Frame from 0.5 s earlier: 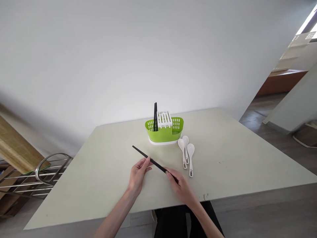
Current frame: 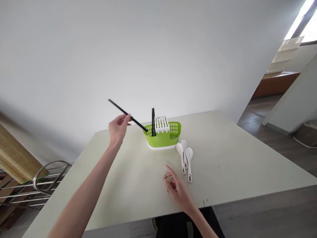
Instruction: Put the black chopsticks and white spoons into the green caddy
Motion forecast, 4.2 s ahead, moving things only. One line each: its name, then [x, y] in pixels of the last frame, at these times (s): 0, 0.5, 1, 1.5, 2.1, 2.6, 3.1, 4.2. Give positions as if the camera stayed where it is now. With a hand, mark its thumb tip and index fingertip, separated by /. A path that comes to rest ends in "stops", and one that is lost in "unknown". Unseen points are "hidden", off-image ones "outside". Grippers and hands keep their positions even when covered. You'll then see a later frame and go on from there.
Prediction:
black chopstick: [129, 116] [148, 122] [150, 122] hidden hidden hidden hidden hidden
white spoon: [189, 162] [189, 162] [189, 162] [189, 162] [191, 165] [184, 144] [151, 122] [151, 136]
left hand: [131, 117]/[130, 118] [150, 123]/[147, 125] [135, 131]/[134, 130] [117, 169]/[115, 163] [115, 172]/[114, 166] stops
right hand: [166, 180]/[165, 166] [166, 178]/[164, 168] [166, 179]/[162, 172] [191, 152]/[193, 147] [191, 154]/[190, 154] [187, 131]/[189, 132] [156, 110]/[158, 111] [159, 140]/[156, 136]

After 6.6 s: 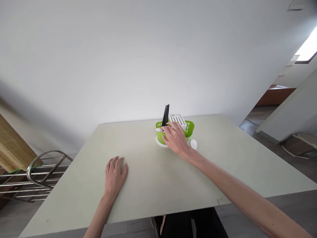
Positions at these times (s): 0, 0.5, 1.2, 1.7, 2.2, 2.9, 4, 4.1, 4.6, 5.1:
green utensil caddy: [175, 133] [175, 133] [175, 133] [175, 133] [175, 133] [175, 133] [175, 131] [175, 131] [189, 124] [202, 122]
white spoon: [194, 146] [194, 146] [186, 146] [158, 118] [155, 125] stops
right hand: [165, 133]/[160, 132] [202, 142]/[203, 140] [184, 138]/[183, 140] [161, 114]/[156, 113] [153, 125]/[156, 127] [165, 116]/[165, 123] [190, 146]/[184, 136] [191, 145]/[185, 135] [203, 139]/[198, 129] [216, 136]/[211, 126]

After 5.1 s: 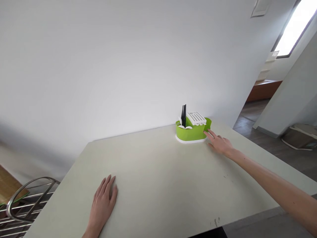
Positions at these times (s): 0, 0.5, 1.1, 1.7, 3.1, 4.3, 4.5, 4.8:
left hand: [116, 188]/[114, 177] [115, 188]/[114, 177] [115, 188]/[114, 178] [115, 188]/[114, 178] [119, 189]/[117, 177] [140, 190]/[136, 174] [139, 203]/[136, 184] [138, 208]/[136, 189]
right hand: [210, 142]/[204, 132] [206, 152]/[204, 139] [188, 119]/[186, 117] [178, 121]/[181, 121] [183, 178]/[177, 164] [185, 175]/[178, 165] [188, 175]/[180, 165] [207, 146]/[208, 133]

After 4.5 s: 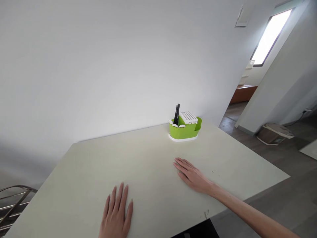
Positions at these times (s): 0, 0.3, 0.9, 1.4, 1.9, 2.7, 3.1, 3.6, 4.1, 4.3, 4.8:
green utensil caddy: [185, 128] [185, 128] [184, 131] [184, 132] [170, 141] [157, 161] stops
white spoon: [182, 126] [182, 126] [182, 126] [182, 126] [182, 126] [182, 126] [148, 170] [147, 165] [111, 153] [98, 177] [79, 208]
white spoon: [175, 126] [175, 126] [175, 126] [175, 126] [175, 126] [175, 126] [162, 141] [143, 164] [111, 151] [99, 173] [78, 204]
white spoon: [171, 122] [171, 122] [171, 122] [171, 122] [171, 122] [171, 122] [144, 162] [143, 161] [110, 149] [96, 172] [68, 212]
left hand: [131, 205]/[128, 186] [130, 210]/[128, 191] [130, 210]/[127, 191] [130, 211]/[127, 191] [129, 211]/[126, 192] [155, 169]/[148, 147] [153, 167]/[150, 161] [148, 162]/[144, 160] [91, 135]/[95, 148] [92, 151]/[87, 166] [95, 181]/[80, 189]
right hand: [180, 173]/[173, 163] [197, 144]/[198, 132] [194, 146]/[192, 133] [191, 146]/[191, 137] [181, 157]/[177, 145] [176, 178]/[167, 163] [176, 178]/[168, 163] [175, 177]/[169, 164] [175, 177]/[169, 164] stops

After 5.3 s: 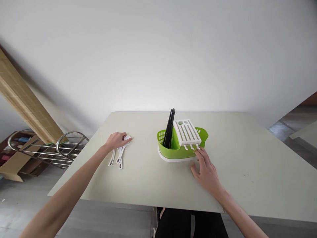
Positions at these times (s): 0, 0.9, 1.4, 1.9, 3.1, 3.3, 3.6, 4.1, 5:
green utensil caddy: [182, 142] [182, 142] [182, 142] [182, 142] [182, 142] [182, 142] [183, 143] [157, 127] [121, 124]
bunch of black chopsticks: [169, 129] [169, 129] [169, 129] [174, 128] [103, 153] [104, 155] [105, 156] [104, 160] [104, 160]
white spoon: [114, 151] [117, 145] stops
left hand: [131, 139]/[124, 142] [126, 153]/[120, 144] [128, 149]/[124, 139] [179, 116]/[173, 123] [113, 136]/[113, 138] [115, 138]/[115, 136] [113, 138]/[113, 135] [127, 184]/[130, 179] [127, 183]/[130, 183]
right hand: [195, 163]/[194, 150] [196, 163]/[194, 150] [196, 163]/[194, 149] [196, 161]/[194, 148] [197, 163]/[195, 151] [196, 163]/[194, 151] [196, 164]/[195, 150] [171, 145]/[161, 133] [138, 140]/[129, 128]

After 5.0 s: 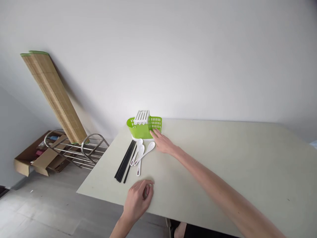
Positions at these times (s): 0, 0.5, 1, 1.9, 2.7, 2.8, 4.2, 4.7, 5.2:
left hand: [151, 187]/[153, 187] [152, 188]/[154, 187] [153, 187]/[153, 184] [153, 188]/[153, 186] [153, 188]/[153, 186] [153, 188]/[153, 186] [153, 189]/[154, 186] [147, 179]/[144, 171] [144, 169]/[140, 160]
right hand: [159, 143]/[150, 131] [201, 163]/[195, 151] [215, 173]/[211, 162] [218, 178]/[214, 165] [220, 178]/[215, 165] stops

